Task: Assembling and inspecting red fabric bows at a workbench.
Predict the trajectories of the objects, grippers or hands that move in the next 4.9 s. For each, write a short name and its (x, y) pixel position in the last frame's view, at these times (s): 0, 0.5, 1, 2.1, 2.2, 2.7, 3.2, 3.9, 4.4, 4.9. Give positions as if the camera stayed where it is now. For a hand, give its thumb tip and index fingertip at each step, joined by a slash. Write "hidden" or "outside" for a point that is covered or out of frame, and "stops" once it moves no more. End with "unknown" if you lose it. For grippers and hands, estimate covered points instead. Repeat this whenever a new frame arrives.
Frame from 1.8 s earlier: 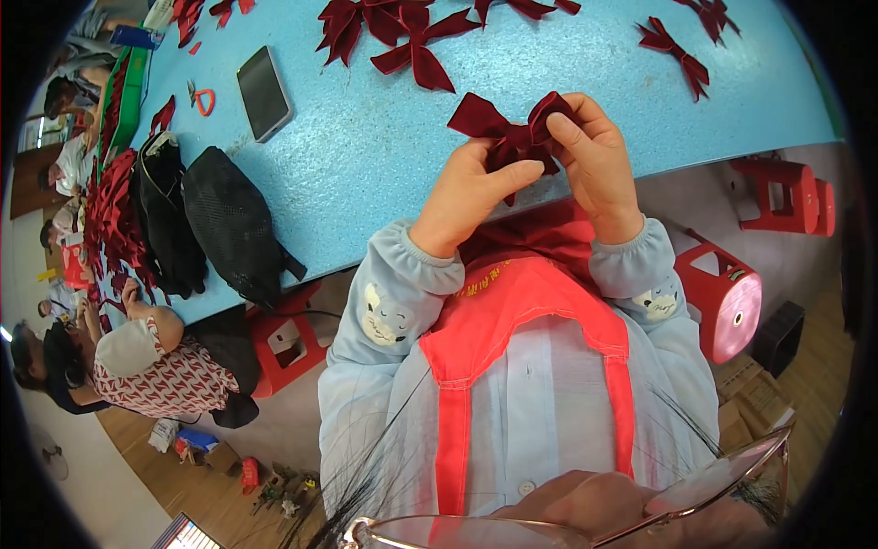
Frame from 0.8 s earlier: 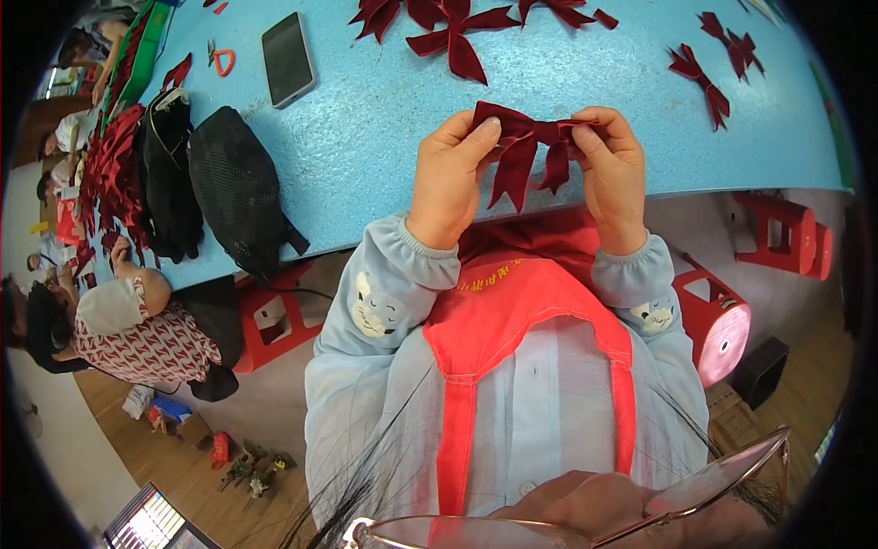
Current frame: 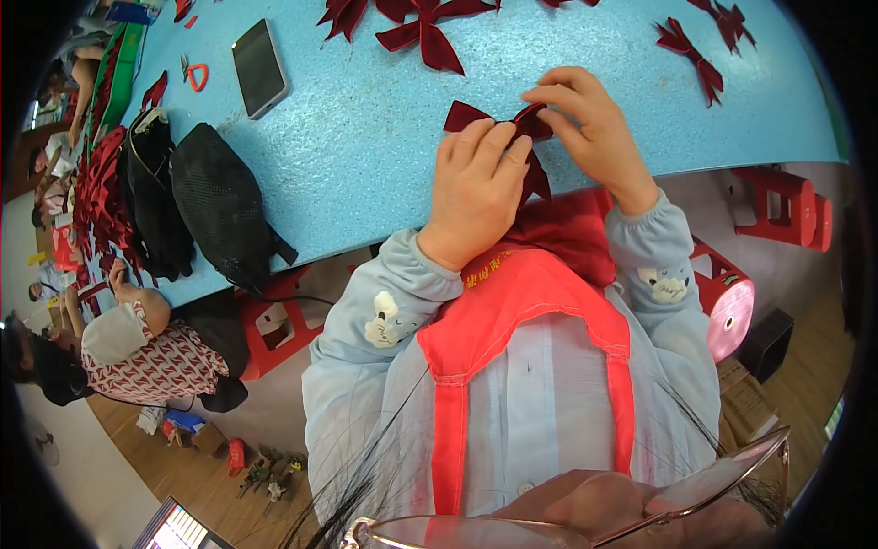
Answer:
dark red velvet bow: (517, 126) (511, 132) (506, 134) (505, 137) (504, 137) (500, 134) (513, 136) (511, 138) (520, 141) (525, 109)
left hand: (514, 165)/(525, 141) (520, 177)/(522, 149) (515, 188)/(518, 158) (483, 162)/(485, 144) (487, 152)/(489, 140) (493, 145)/(493, 138) (502, 145)/(501, 137) (501, 144)/(499, 138) (476, 137)/(490, 141) (475, 162)/(462, 132)
right hand: (553, 112)/(546, 98) (536, 124)/(532, 117) (526, 121)/(527, 115) (541, 158)/(527, 136) (534, 153)/(522, 130) (521, 146)/(510, 119) (528, 152)/(516, 108) (523, 149)/(522, 126) (529, 153)/(518, 136) (538, 119)/(531, 99)

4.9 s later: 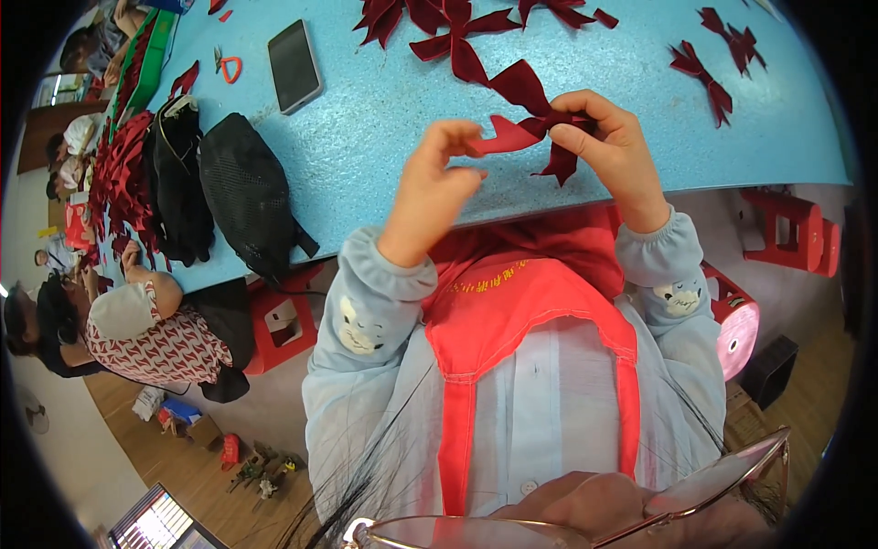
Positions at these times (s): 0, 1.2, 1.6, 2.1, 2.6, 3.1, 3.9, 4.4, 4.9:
dark red velvet bow: (547, 121) (536, 151) (540, 153) (544, 176) (547, 198) (528, 165) (542, 163) (551, 175) (537, 167)
left hand: (498, 167)/(488, 139) (529, 158)/(536, 160) (523, 164)/(524, 152) (532, 176)/(533, 162) (534, 202)/(542, 186) (522, 168)/(523, 157) (525, 164)/(524, 154) (538, 177)/(541, 174) (527, 135)/(528, 134)
right hand: (558, 131)/(552, 112) (553, 162)/(543, 147) (567, 150)/(553, 127) (567, 174)/(559, 160) (571, 185)/(574, 186) (577, 149)/(557, 151) (555, 163)/(551, 152) (564, 154)/(557, 131) (557, 160)/(561, 143)

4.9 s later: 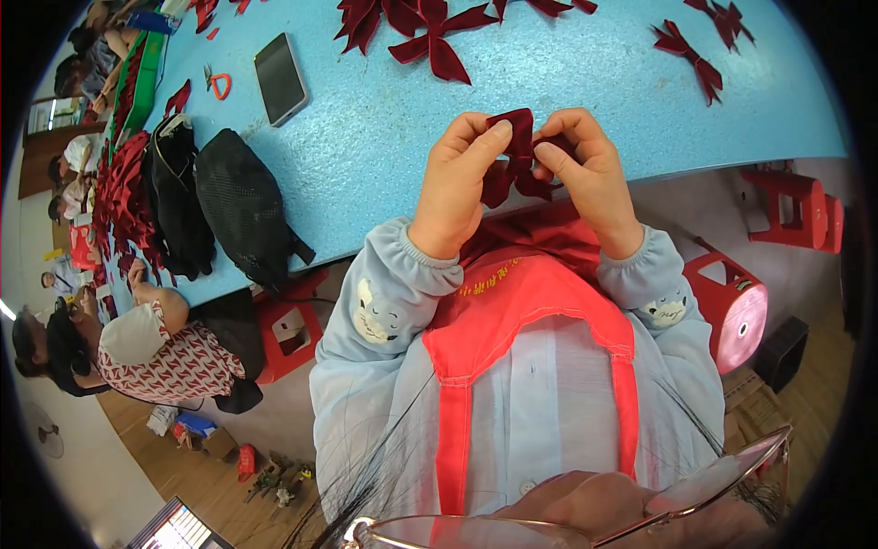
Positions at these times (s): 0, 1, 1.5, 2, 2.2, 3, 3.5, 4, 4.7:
dark red velvet bow: (521, 159) (549, 139) (540, 123) (538, 128) (539, 135) (544, 135) (541, 138) (536, 139) (536, 154)
left hand: (508, 128)/(510, 127) (501, 128)/(504, 121) (529, 134)/(518, 122) (522, 126)/(517, 121) (524, 133)/(529, 140) (517, 139)/(530, 142) (527, 147)/(522, 133) (525, 152)/(524, 143) (516, 158)/(528, 166)
right hand: (542, 151)/(544, 133) (566, 121)/(571, 124) (568, 116)/(571, 117) (554, 129)/(555, 120) (555, 139)/(562, 129) (566, 130)/(567, 120) (556, 136)/(554, 121) (542, 150)/(540, 130) (548, 159)/(546, 141)

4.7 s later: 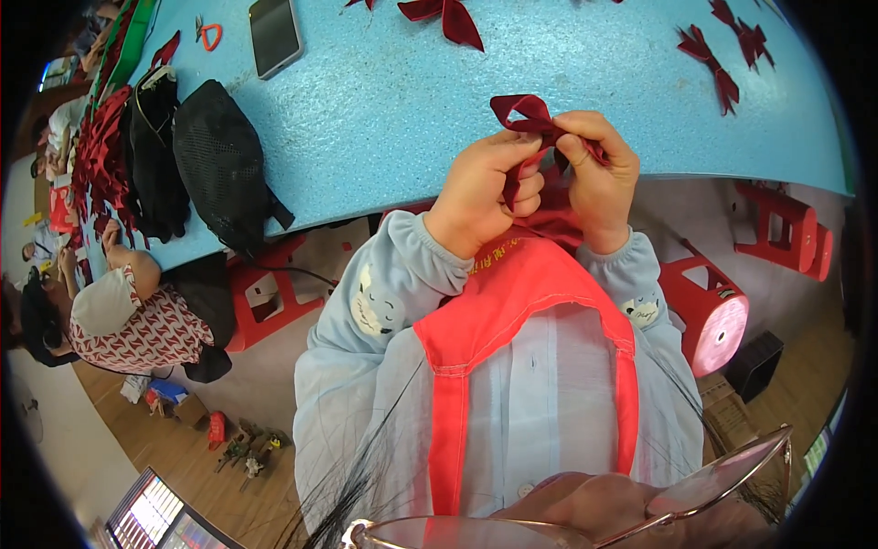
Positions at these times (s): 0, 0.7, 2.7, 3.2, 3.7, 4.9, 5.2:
dark red velvet bow: (547, 133) (529, 129) (529, 115) (517, 132) (518, 130) (525, 146) (515, 128)
left hand: (526, 135)/(538, 144) (517, 128)/(513, 116) (483, 121)/(473, 110) (501, 138)/(499, 121) (498, 142)/(499, 128) (507, 149)/(519, 160) (509, 140)/(509, 146)
right hand: (559, 140)/(561, 121) (554, 105)/(541, 106) (555, 112)/(553, 129) (536, 126)/(531, 131) (536, 129)/(526, 130) (543, 150)/(533, 127) (531, 135)/(522, 127)

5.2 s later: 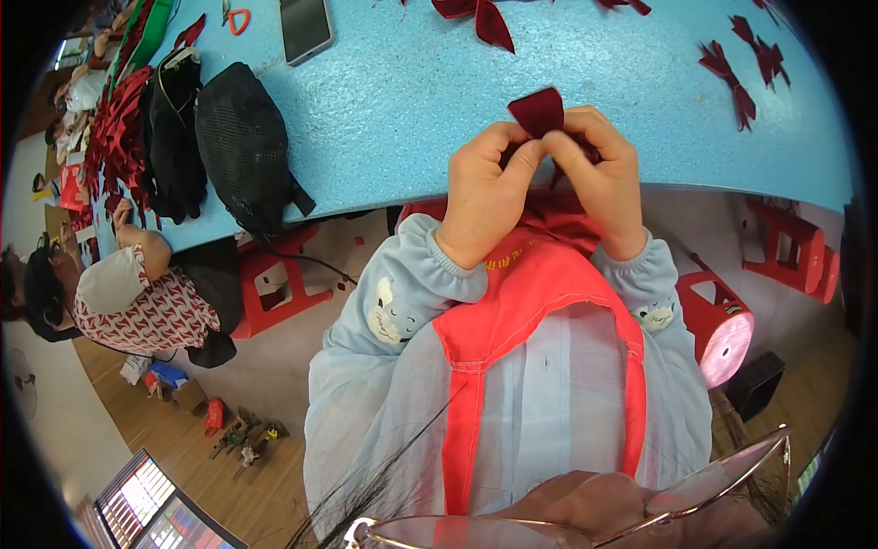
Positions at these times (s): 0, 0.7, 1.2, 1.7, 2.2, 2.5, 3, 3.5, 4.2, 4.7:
dark red velvet bow: (545, 129) (565, 142) (559, 143) (548, 134) (556, 150) (550, 144) (554, 147) (543, 149) (556, 137) (548, 126)
left hand: (538, 140)/(537, 146) (549, 156)/(556, 171) (551, 163)/(549, 158) (543, 163)/(546, 152) (543, 165)/(542, 166) (538, 151)/(536, 141) (540, 156)/(539, 147) (534, 157)/(532, 161) (542, 151)/(548, 157) (533, 131)/(540, 123)
right hand: (560, 136)/(552, 128) (578, 131)/(570, 139) (564, 127)/(563, 135) (561, 133)/(562, 140) (567, 126)/(566, 128) (562, 146)/(553, 131) (563, 166)/(559, 133) (569, 157)/(564, 129) (568, 148)/(565, 126) (560, 143)/(550, 140)

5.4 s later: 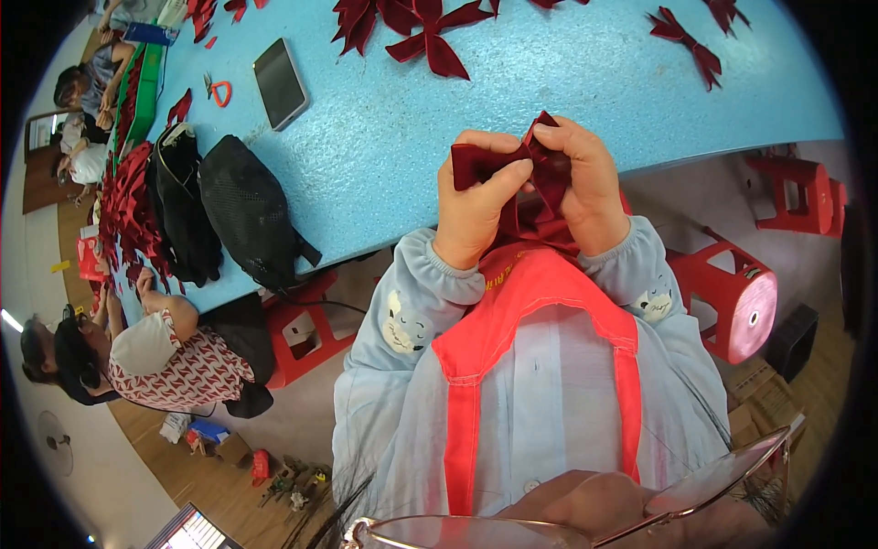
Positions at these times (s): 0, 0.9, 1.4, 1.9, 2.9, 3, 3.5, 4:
dark red velvet bow: (527, 158) (527, 160) (532, 169) (534, 158) (537, 133) (545, 132) (534, 120) (540, 120)
left hand: (527, 167)/(513, 143) (527, 168)/(516, 149) (532, 180)/(522, 164) (532, 168)/(520, 151) (518, 107)/(517, 111) (493, 109)/(492, 113) (533, 146)/(517, 139) (524, 133)/(526, 134)
right hand: (544, 133)/(534, 130) (546, 155)/(537, 145) (547, 151)/(540, 149) (558, 124)/(547, 118) (550, 122)/(549, 127) (563, 110)/(560, 117) (551, 116)/(541, 106) (559, 118)/(551, 107)

